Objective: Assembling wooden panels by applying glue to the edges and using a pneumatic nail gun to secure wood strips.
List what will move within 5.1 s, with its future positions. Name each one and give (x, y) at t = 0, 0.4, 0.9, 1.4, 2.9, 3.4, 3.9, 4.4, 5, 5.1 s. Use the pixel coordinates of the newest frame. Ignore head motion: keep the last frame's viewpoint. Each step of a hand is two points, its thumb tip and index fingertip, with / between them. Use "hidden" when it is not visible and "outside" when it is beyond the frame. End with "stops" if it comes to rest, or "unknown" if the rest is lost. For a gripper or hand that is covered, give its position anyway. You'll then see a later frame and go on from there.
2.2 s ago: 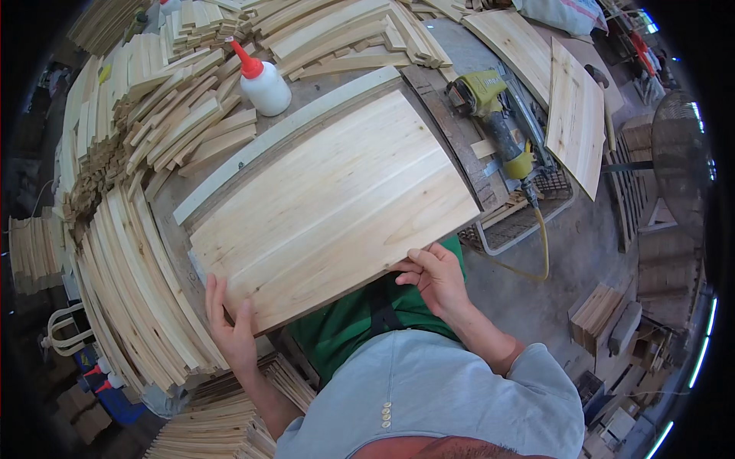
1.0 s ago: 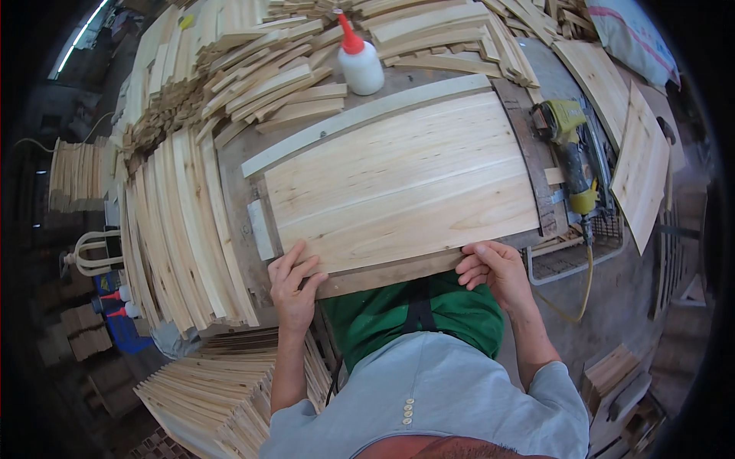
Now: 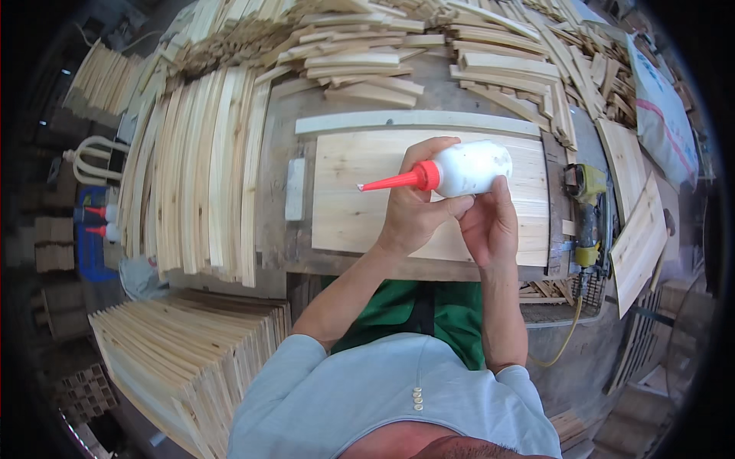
white glue bottle with red nozzle: (457, 170) (450, 127) (372, 99) (363, 100) (553, 129) (588, 144) (600, 204) (595, 236) (362, 105) (362, 106)
left hand: (470, 206)/(452, 143) (364, 245)/(358, 212) (333, 257)/(327, 235) (334, 257)/(326, 235) (320, 258)/(316, 237) (317, 258)/(315, 236) (316, 254)/(313, 232) (312, 254)/(307, 232) (316, 252)/(310, 226) (316, 252)/(310, 224)
right hand: (502, 176)/(470, 156) (473, 134)/(463, 107) (362, 106)/(382, 74) (355, 104)/(371, 78) (556, 131)/(566, 116) (589, 141)/(599, 137) (602, 201)/(610, 192) (604, 238)/(611, 223) (358, 101)/(379, 84) (359, 104)/(380, 85)

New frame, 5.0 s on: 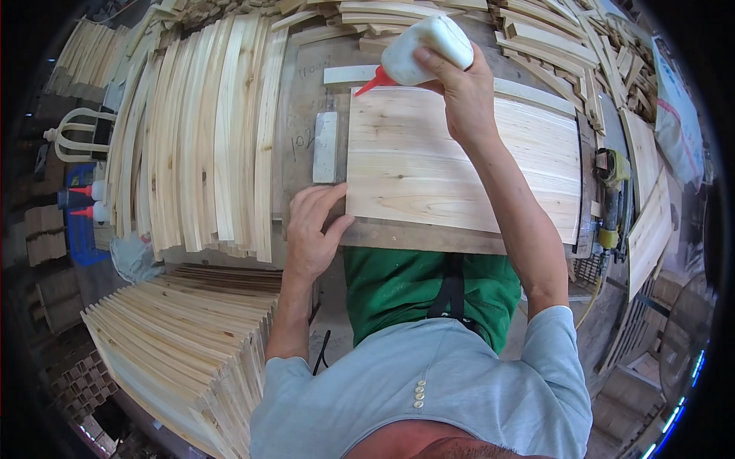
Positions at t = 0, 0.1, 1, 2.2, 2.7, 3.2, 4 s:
white glue bottle with red nozzle: (420, 54) (421, 55) (435, 188) (589, 195) (514, 94) (508, 63) (488, 59)
left hand: (345, 217)/(341, 188) (345, 217)/(341, 185) (344, 214)/(338, 178) (449, 212)/(458, 174) (538, 127)/(508, 75) (520, 82)/(514, 70) (234, 89)/(226, 84)
right hand: (418, 49)/(434, 35) (418, 53)/(435, 37) (428, 206)/(455, 156) (609, 204)/(597, 179) (550, 101)/(524, 86) (532, 77)/(508, 73) (544, 120)/(528, 123)

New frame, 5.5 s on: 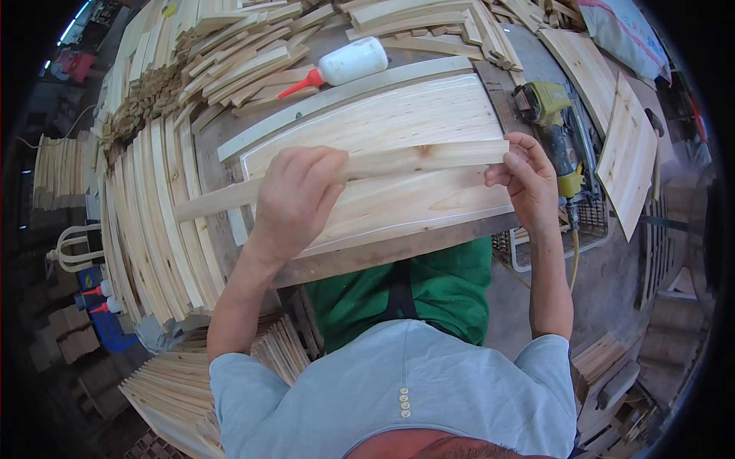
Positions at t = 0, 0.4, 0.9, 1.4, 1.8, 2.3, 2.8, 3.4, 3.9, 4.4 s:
green pneumatic nail gun: (555, 134) (555, 134) (555, 134) (555, 134) (558, 116) (530, 88) (531, 91) (337, 128) (264, 144) (329, 122)
long wooden strip: (350, 168) (355, 158) (345, 105) (346, 104) (351, 104) (356, 105) (358, 106) (342, 112) (357, 103) (350, 109)
left hand: (331, 181)/(342, 161) (348, 175)/(351, 157) (362, 112)/(366, 100) (363, 108)/(367, 97) (366, 107)/(370, 96) (369, 107)/(370, 98) (366, 107)/(370, 95) (236, 169)/(234, 160) stops
right hand: (510, 154)/(505, 136) (513, 140)/(501, 125) (550, 161)/(540, 149) (568, 155)/(567, 144) (561, 129)/(575, 111) (520, 76)/(527, 81) (519, 79)/(528, 86) (326, 132)/(344, 121) (244, 153)/(266, 142) (308, 122)/(329, 118)

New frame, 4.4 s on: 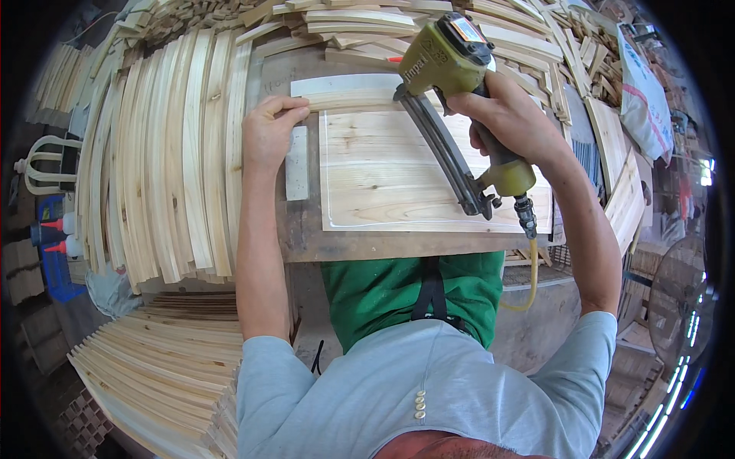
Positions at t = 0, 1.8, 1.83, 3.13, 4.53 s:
green pneumatic nail gun: (465, 109) (534, 127) (536, 129) (612, 208) (609, 209)
short wooden strip: hidden (389, 32) (392, 34) (325, 157) (325, 157)
left hand: (303, 111)/(303, 103) (375, 43)/(383, 22) (375, 48)/(383, 25) (487, 66)/(490, 48) (533, 173)/(543, 173)
right hand: (454, 100)/(458, 105) (519, 118)/(518, 121) (520, 118)/(518, 120) (594, 200)/(591, 198) (591, 199)/(589, 199)

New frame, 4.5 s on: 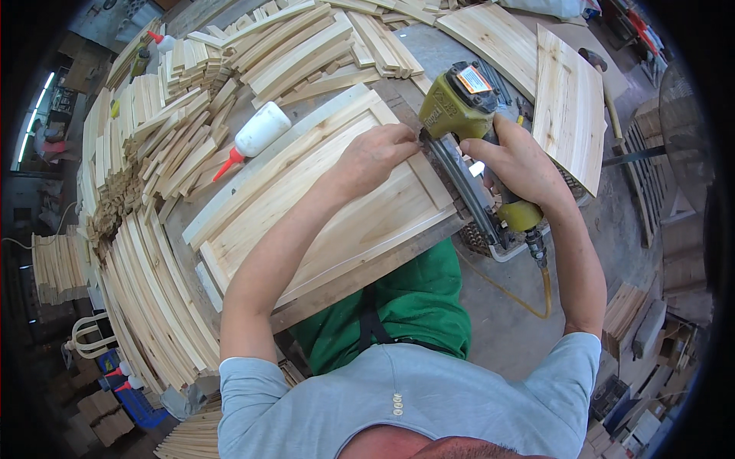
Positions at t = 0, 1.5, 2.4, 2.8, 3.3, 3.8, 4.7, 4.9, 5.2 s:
green pneumatic nail gun: (477, 149) (430, 105) (494, 197) (517, 206) (521, 202) (514, 207) (511, 209) stops
long wooden strip with dark knot: hidden hidden hidden hidden (168, 287) (159, 284) (219, 246) (223, 256) (234, 252)
left hand: (404, 159)/(417, 149) (445, 205)/(405, 152) (440, 197)/(400, 148) (367, 181)/(344, 152) (170, 266)/(162, 265) (154, 269)/(146, 269) (218, 248)/(221, 228) (219, 251)/(228, 232) (233, 256)/(238, 239)
right hand: (468, 145)/(479, 141) (411, 96)/(424, 98) (491, 206)/(500, 197) (514, 197)/(516, 193) (520, 195)/(521, 190) (515, 199)/(518, 193) (509, 208)/(517, 207) stops

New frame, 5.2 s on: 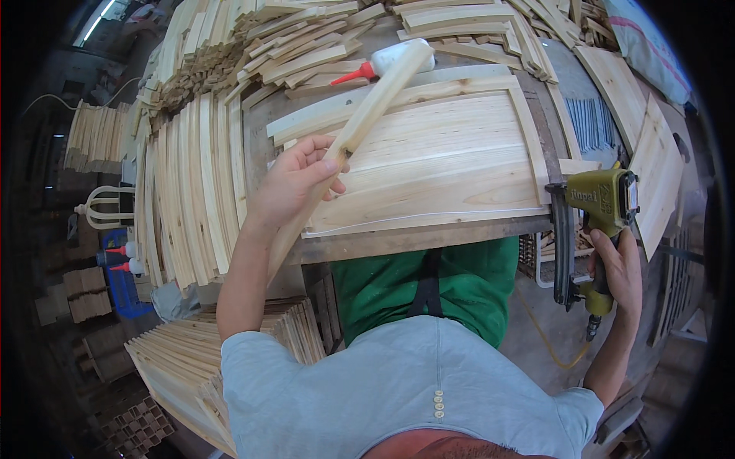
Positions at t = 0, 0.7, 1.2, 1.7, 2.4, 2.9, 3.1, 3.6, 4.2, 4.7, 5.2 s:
long wooden strip with dark knot: (336, 156) (353, 165) (346, 165) (360, 167) (364, 175) (331, 158) (330, 175) (352, 157) (355, 169) (369, 164) (372, 164)
left hand: (335, 159)/(342, 147) (348, 163)/(372, 152) (334, 144)/(371, 141) (351, 153)/(370, 145) (374, 190)/(362, 160) (312, 145)/(333, 132) (284, 147)/(299, 127) (299, 175)/(302, 157) (293, 189)/(301, 178) (324, 186)/(336, 171) (314, 181)/(310, 155)

